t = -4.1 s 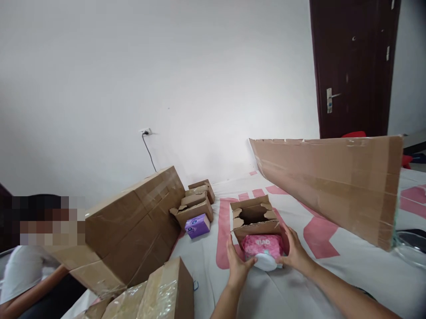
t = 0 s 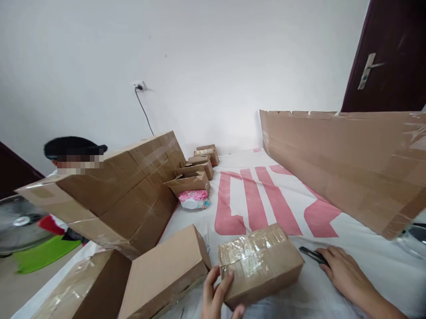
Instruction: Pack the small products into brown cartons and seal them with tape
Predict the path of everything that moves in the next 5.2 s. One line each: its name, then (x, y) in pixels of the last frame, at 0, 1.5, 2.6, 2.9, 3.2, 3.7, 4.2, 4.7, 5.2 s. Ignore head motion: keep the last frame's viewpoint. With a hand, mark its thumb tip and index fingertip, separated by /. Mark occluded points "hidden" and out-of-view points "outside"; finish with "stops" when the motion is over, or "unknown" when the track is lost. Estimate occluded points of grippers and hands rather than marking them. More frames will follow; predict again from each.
small taped brown carton: (260, 264) (267, 258) (271, 259) (271, 260) (272, 262) (265, 260) (268, 264) (282, 296) (275, 277)
green utility knife: (318, 257) (308, 222) (334, 233) (328, 256) (347, 271) stops
left hand: (234, 297)/(230, 275) (240, 283)/(239, 265) (239, 281)/(235, 258) (242, 284)/(230, 257) (242, 293)/(236, 270) (231, 308)/(229, 289) (235, 299)/(239, 296) outside/(223, 274) (260, 316)/(227, 247)
right hand: (324, 262)/(316, 253) (291, 231)/(283, 235) (341, 232)/(315, 226) (325, 254)/(311, 245) (323, 249)/(308, 251) (301, 274)/(291, 266) (268, 262)/(264, 256) (283, 291)/(270, 272) (282, 285)/(260, 264)

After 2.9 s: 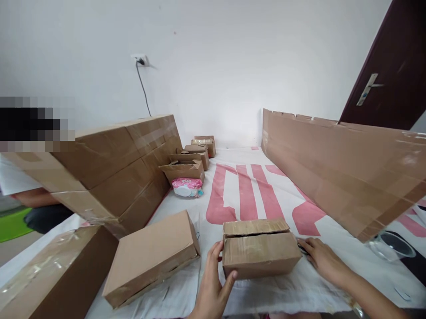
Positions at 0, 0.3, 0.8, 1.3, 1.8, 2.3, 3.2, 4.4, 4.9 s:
small taped brown carton: (260, 249) (261, 249) (254, 248) (256, 252) (266, 280) (262, 263) (243, 232) (254, 247) (252, 247)
green utility knife: (309, 251) (326, 262) stops
green and white product tube: hidden hidden hidden hidden hidden (256, 266) (279, 264) (289, 278) (289, 278)
left hand: (230, 268)/(221, 242) (229, 275)/(226, 254) (217, 289)/(218, 271) (222, 281)/(225, 279) outside/(214, 257) (245, 296)/(220, 233) (212, 231)/(214, 221) (228, 249)/(228, 252) (227, 261)/(233, 264)
right hand: (307, 248)/(295, 240) (309, 241)/(295, 243) (285, 263)/(277, 255) (257, 250)/(253, 245) (266, 277)/(256, 260) (267, 271)/(248, 252) (280, 270)/(282, 257) (295, 225)/(291, 223) (272, 255)/(265, 255)

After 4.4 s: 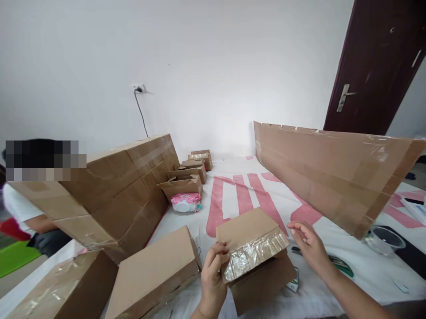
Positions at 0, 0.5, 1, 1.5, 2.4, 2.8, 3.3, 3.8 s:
small taped brown carton: (254, 254) (252, 255) (249, 255) (248, 258) (248, 263) (247, 260) (252, 261) (257, 261)
left hand: (230, 259)/(230, 263) (229, 273)/(235, 275) (231, 277)/(235, 281) (233, 276)/(240, 279) (256, 303)/(263, 308) (253, 292)/(263, 298) (249, 287)/(254, 299) (243, 275)/(248, 286)
right hand: (292, 229)/(288, 228) (270, 259)/(264, 260) (263, 243)/(259, 254) (259, 252)/(258, 256) (271, 288)/(270, 295) (271, 262)/(271, 262) (271, 293)/(269, 306) (294, 289)/(297, 298)

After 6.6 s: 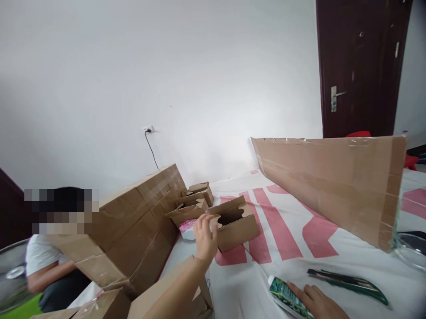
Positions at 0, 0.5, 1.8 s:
small taped brown carton: (233, 224) (234, 230) (203, 220)
green and white product tube: (290, 298) (239, 215) (267, 271)
left hand: (218, 224)/(217, 219) (234, 230)/(230, 214) (186, 222)/(187, 219)
right hand: outside/(288, 282) (251, 224)/(244, 207) (278, 276)/(272, 259)

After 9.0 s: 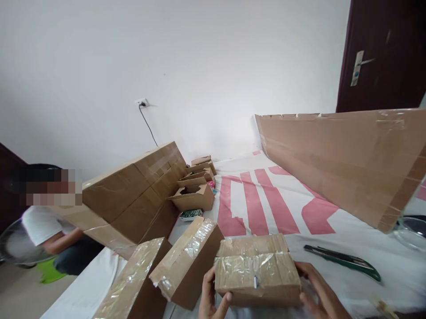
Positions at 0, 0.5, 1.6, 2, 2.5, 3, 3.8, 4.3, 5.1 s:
flat taped brown carton: (256, 270) (260, 272) (262, 273) (263, 275) (265, 276) (263, 270) (259, 274) (261, 275) (264, 277)
green utility knife: (343, 261) (322, 250) (296, 236) (275, 246) (287, 243) (303, 251) (332, 265) stops
left hand: (226, 291)/(216, 268) (219, 274)/(216, 268) (222, 273)/(224, 267) (225, 275)/(231, 266) (225, 274)/(229, 257) (224, 275)/(229, 261) (228, 284)/(227, 263) (229, 284)/(228, 263) (228, 309)/(234, 299)
right hand: (301, 286)/(295, 263) (331, 256)/(323, 247) (285, 245)/(276, 252) (274, 246)/(256, 245) (273, 254)/(273, 259) unknown

